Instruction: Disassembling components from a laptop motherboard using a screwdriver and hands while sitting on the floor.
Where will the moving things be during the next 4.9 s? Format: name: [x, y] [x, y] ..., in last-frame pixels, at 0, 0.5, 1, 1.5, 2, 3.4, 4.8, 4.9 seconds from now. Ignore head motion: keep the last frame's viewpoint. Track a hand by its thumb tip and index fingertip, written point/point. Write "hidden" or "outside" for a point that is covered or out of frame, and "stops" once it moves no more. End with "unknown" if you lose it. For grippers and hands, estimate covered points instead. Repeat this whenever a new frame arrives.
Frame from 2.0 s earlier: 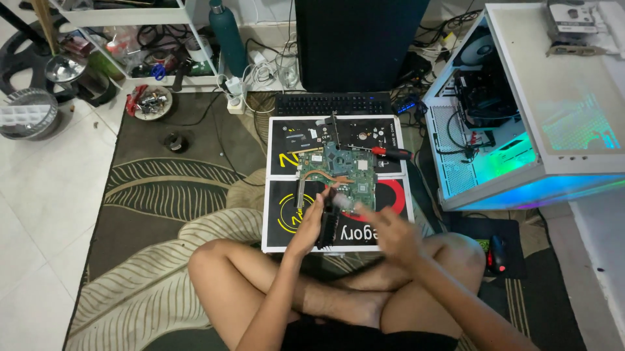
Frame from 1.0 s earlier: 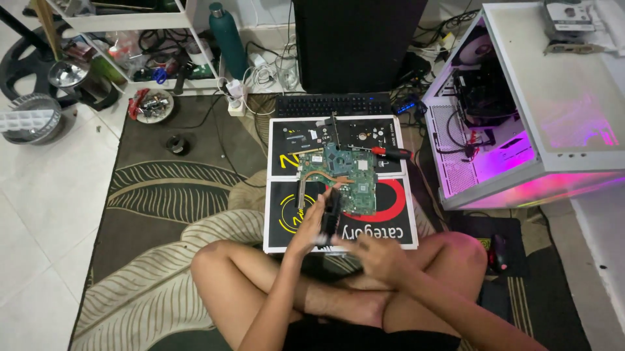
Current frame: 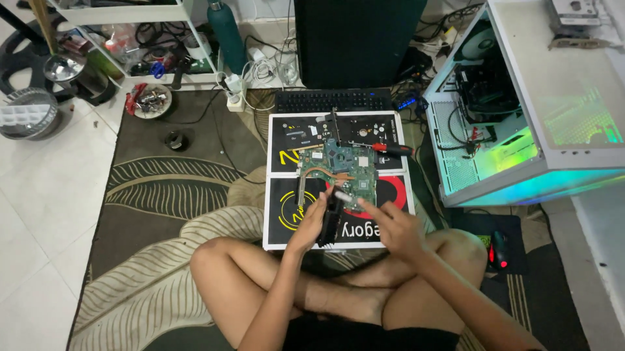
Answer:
pink and white toothbrush: [359, 203] [337, 246] [357, 211] [340, 239] [352, 220] [338, 245] [373, 198] [370, 196]
left hand: [319, 193]/[335, 187] [317, 193]/[335, 186] [314, 189]/[335, 182] [318, 193]/[335, 188] [322, 196]/[335, 189] [325, 190]/[342, 187] [347, 239]/[341, 202] [351, 238]/[339, 201]
right hand: [379, 220]/[354, 206] [365, 248]/[342, 240] [374, 232]/[352, 217] [365, 238]/[339, 228] [373, 237]/[350, 219] [360, 232]/[344, 228] [379, 203]/[375, 195] [376, 205]/[372, 197]

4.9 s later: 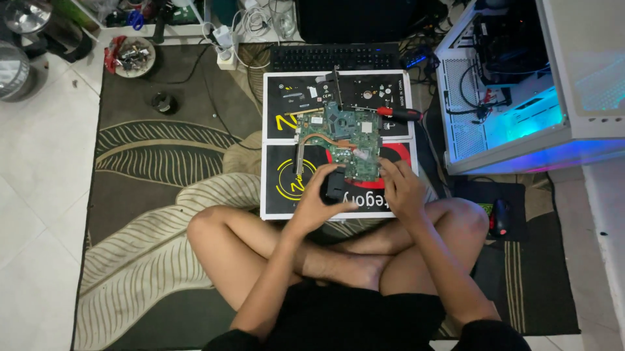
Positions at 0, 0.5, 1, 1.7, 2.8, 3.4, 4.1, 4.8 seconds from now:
black finned heatsink: [334, 187] [339, 188] [339, 187] [336, 184] [337, 181] [325, 178] [320, 181] [329, 178]
pink and white toothbrush: [376, 162] [364, 189] [370, 190] [366, 190] [345, 209] [381, 164] stops
left hand: [355, 208]/[343, 168] [353, 190]/[349, 164] [350, 196]/[351, 170] [352, 191]/[350, 167] [355, 189]/[350, 166] [328, 168]/[339, 170] [306, 155]/[334, 166] [331, 174]/[320, 155]
right hand: [382, 171]/[378, 163] [374, 210]/[369, 193] [373, 206]/[407, 223] [373, 211]/[363, 198] [359, 215]/[350, 204] [391, 174]/[382, 165] [391, 175]/[385, 166] [392, 173]/[388, 165]

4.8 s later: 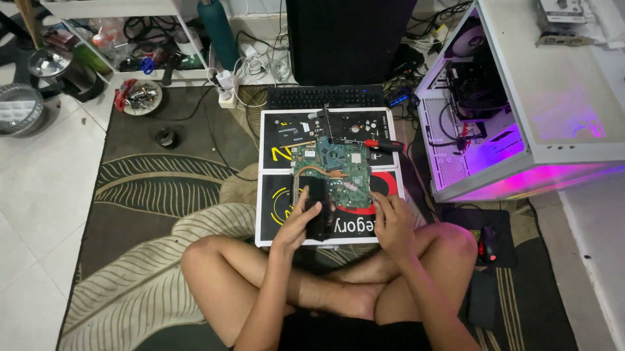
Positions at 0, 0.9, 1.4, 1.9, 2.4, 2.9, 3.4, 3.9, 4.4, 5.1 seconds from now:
black finned heatsink: [317, 209] [329, 212] stops
pink and white toothbrush: [366, 193] [349, 212] [350, 214] [358, 202] [360, 201] [363, 206] [363, 205] [359, 199] [360, 196] [354, 219]
left hand: [319, 205]/[310, 188] [323, 189]/[327, 197] [325, 189]/[327, 199] [324, 199]/[332, 204] [324, 196]/[329, 203] stops
right hand: [375, 203]/[370, 195] [365, 219]/[357, 211] [365, 223]/[356, 215] [376, 214]/[364, 208] [375, 213]/[365, 209] [377, 220]/[368, 212] [377, 215]/[369, 209] [373, 213]/[364, 206] [375, 207]/[365, 203] [368, 228]/[366, 230]

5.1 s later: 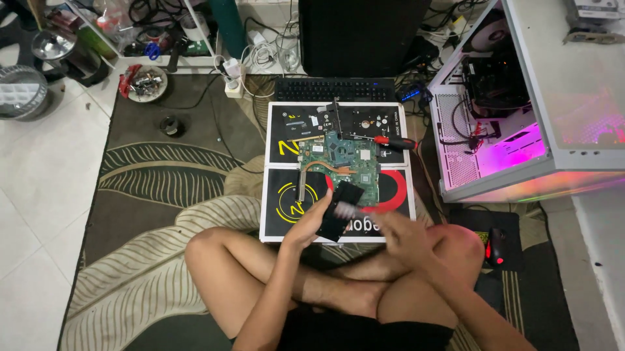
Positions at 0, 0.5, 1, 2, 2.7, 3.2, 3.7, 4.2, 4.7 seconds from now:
pink and white toothbrush: [365, 215] [354, 216] [361, 218] [348, 239] [352, 217] [354, 210] [361, 221] [361, 215] [356, 209]
left hand: [332, 187]/[337, 194] [332, 188]/[337, 198] [328, 184]/[336, 197] [325, 190]/[336, 200] [314, 186]/[337, 188] [307, 191]/[336, 191] stops
right hand: [379, 225]/[377, 227] [370, 234]/[363, 229] [379, 238]/[365, 235] [372, 246]/[359, 237] [370, 231]/[362, 227] [371, 229]/[360, 220] [375, 240]/[370, 243] [372, 235]/[365, 229] [371, 227]/[360, 219]

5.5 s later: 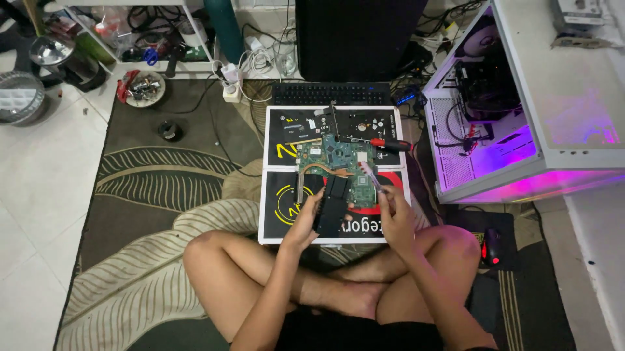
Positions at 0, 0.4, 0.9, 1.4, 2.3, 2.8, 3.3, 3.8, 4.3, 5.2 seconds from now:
pink and white toothbrush: [375, 182] [371, 184] [377, 181] [371, 191] [349, 223] [368, 191] [350, 223] [369, 187] [351, 220] [343, 225]
left hand: [323, 190]/[336, 184] [327, 199]/[337, 189] [337, 195]/[332, 178] [324, 173]/[348, 192] [325, 175]/[341, 184] [325, 176]/[343, 183] [323, 176]/[343, 186] [323, 176]/[342, 192] [324, 174]/[343, 186] [326, 172]/[345, 186]
right hand: [381, 197]/[381, 189] [379, 198]/[377, 191] [381, 197]/[381, 189] [377, 204]/[375, 196] [375, 223]/[365, 218] [374, 195]/[375, 192] [360, 214]/[364, 210] [374, 192]/[378, 194] [363, 211]/[369, 209] [354, 218]/[361, 216]

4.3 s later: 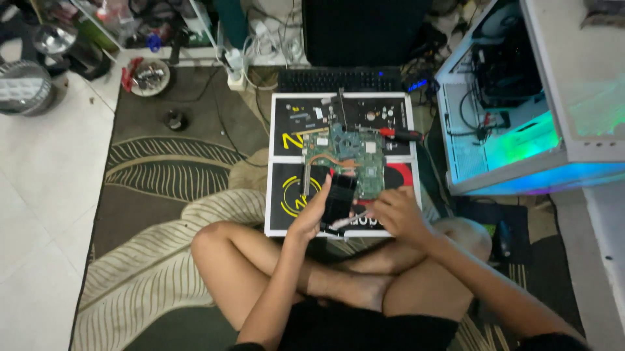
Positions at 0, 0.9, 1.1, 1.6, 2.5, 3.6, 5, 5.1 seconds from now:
pink and white toothbrush: [358, 217] [350, 223] [375, 181] [351, 208] [346, 219] [374, 181] [350, 228] [377, 184]
left hand: [331, 172]/[350, 183] [333, 169]/[352, 183] [335, 171]/[353, 180] [338, 173]/[352, 180] [315, 165]/[348, 163] [334, 174]/[346, 181] [335, 174]/[350, 185] [334, 170]/[351, 183]
right hand: [371, 209]/[377, 206] [361, 216]/[368, 214] [378, 190]/[379, 187] [362, 206]/[371, 210] [355, 212]/[365, 211] [377, 187]/[383, 191] [363, 219]/[368, 217] [381, 192]/[383, 190]

